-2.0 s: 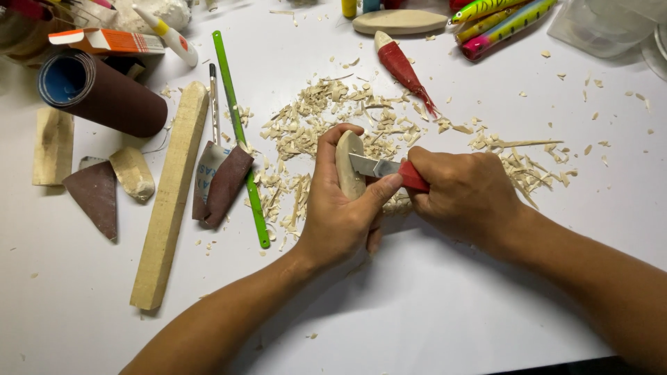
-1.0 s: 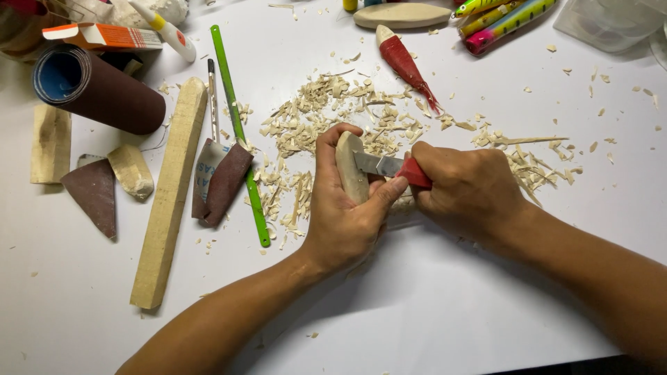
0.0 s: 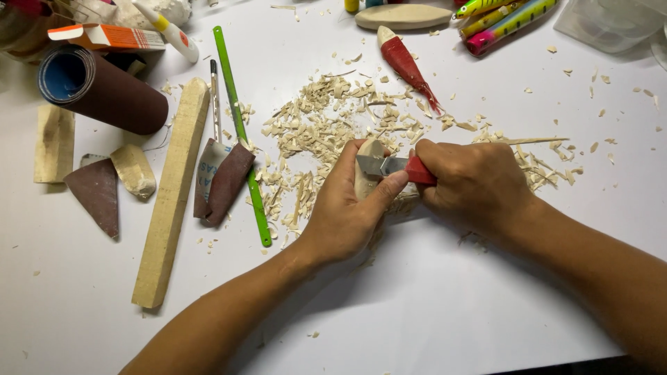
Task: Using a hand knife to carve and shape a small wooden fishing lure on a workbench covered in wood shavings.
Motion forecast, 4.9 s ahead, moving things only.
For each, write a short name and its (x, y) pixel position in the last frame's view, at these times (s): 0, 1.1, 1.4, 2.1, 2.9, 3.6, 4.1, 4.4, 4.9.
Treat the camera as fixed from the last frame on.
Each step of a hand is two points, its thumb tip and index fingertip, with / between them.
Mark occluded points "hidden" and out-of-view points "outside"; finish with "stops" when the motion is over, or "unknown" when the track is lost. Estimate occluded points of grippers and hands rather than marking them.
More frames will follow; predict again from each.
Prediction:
small carved wooden lure blank: (366, 179) (365, 174) (365, 173) (361, 175) (367, 177) (368, 176) (366, 177) (366, 175) (358, 166)
red-handled utility knife: (419, 170) (421, 171) (421, 169) (425, 157) (421, 171) (420, 170) (421, 168) (420, 167) (423, 156)
left hand: (401, 175)/(391, 164) (406, 167)/(384, 178) (404, 169)/(382, 182) (397, 159)/(380, 183) (394, 175)/(390, 169) (400, 168)/(381, 187) (402, 163)/(377, 188) (402, 159)/(376, 188) (394, 148)/(373, 169)
right hand: (436, 171)/(439, 175) (415, 169)/(433, 171) (417, 170)/(434, 171) (420, 160)/(440, 164) (421, 165)/(434, 173) (418, 167)/(437, 172) (416, 166)/(436, 172) (415, 168)/(437, 170) (423, 155)/(439, 159)

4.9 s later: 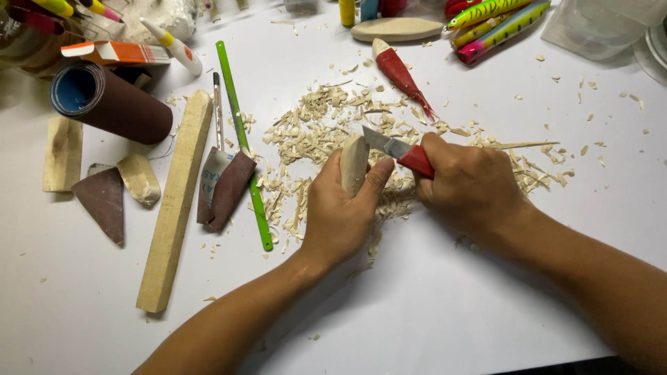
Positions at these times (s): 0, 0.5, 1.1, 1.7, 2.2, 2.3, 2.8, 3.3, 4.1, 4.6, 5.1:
small carved wooden lure blank: (353, 171) (385, 179) (383, 166) (366, 152) (382, 169) (382, 173) (386, 178) stops
red-handled utility knife: (417, 161) (441, 154) (443, 137) (411, 176) (446, 136) (450, 133) (449, 137) stops
left hand: (387, 153)/(368, 173) (395, 173)/(397, 178) (392, 175)/(367, 135) (372, 168)/(375, 129) (394, 178)/(398, 154) (397, 181)/(397, 159) (399, 185)/(393, 156) (396, 184)/(394, 160) (402, 189)/(400, 164) stops
right hand: (417, 160)/(432, 164) (413, 159)/(404, 168) (422, 153)/(412, 166) (398, 193)/(392, 193) (423, 148)/(408, 152) (427, 146)/(411, 148) (425, 163)/(412, 153) stops

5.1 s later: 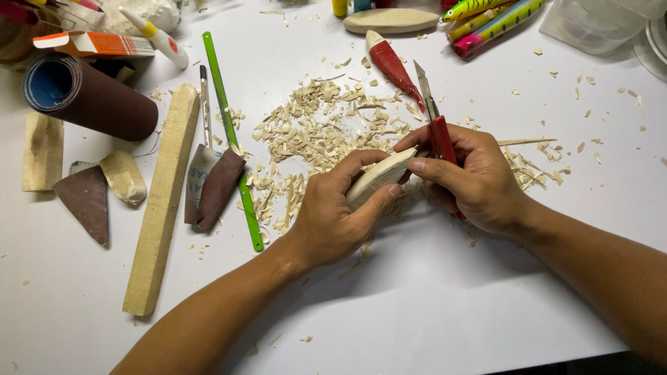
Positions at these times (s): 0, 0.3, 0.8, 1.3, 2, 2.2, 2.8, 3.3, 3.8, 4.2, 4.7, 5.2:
small carved wooden lure blank: (379, 177) (377, 177) (355, 168) (353, 170) (346, 170) stops
red-handled utility knife: (440, 134) (435, 141) (407, 170) (404, 176) (406, 170) (405, 174) (407, 170) (405, 176) (407, 175) stops
left hand: (394, 185)/(393, 161) (388, 186)/(384, 164) (372, 179)/(381, 162) (379, 175)/(381, 161) (378, 164)/(370, 179) (379, 171)/(367, 176) (380, 165)/(371, 182) (380, 170)/(370, 184) (381, 175)/(362, 187) (383, 169)/(363, 193) (380, 174)/(368, 184) (381, 167)/(350, 199)
right hand: (415, 164)/(403, 150) (409, 170)/(397, 155) (395, 184)/(388, 144) (392, 189)/(387, 144) (394, 183)/(393, 142) (394, 188)/(390, 146) (395, 185)/(394, 142) (393, 189)/(392, 145) (397, 189)/(391, 149) (399, 183)/(394, 144) (396, 190)/(392, 147) (395, 184)/(394, 143)

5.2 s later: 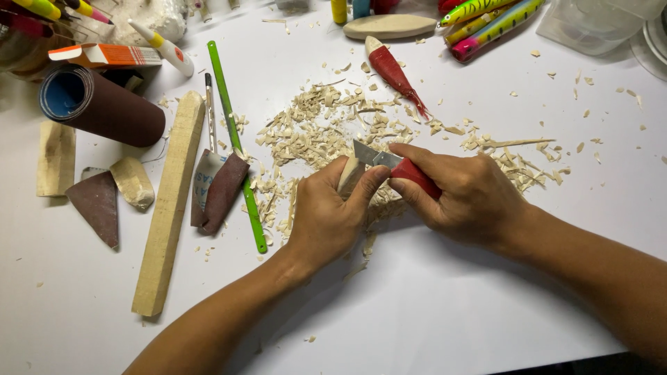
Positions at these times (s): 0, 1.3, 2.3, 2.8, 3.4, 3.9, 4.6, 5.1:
small carved wooden lure blank: (350, 176) (348, 177) (347, 176) (347, 175) (348, 175) (352, 170) (363, 161) (369, 152)
red-handled utility knife: (411, 173) (407, 181) (409, 178) (407, 184) (410, 179) (424, 143) (416, 146) (413, 138)
left hand: (383, 169)/(353, 200) (388, 180)/(353, 195) (391, 178)/(346, 196) (394, 184)/(358, 195) (394, 179)/(343, 198) (374, 195)/(362, 161) (351, 154)/(361, 133) (363, 161)/(353, 138)
right hand: (397, 186)/(396, 145) (397, 192)/(389, 156) (396, 191)/(390, 155) (392, 194)/(387, 157) (396, 192)/(392, 154) (414, 155)/(413, 124) (412, 157)/(415, 120) (395, 175)/(408, 119)

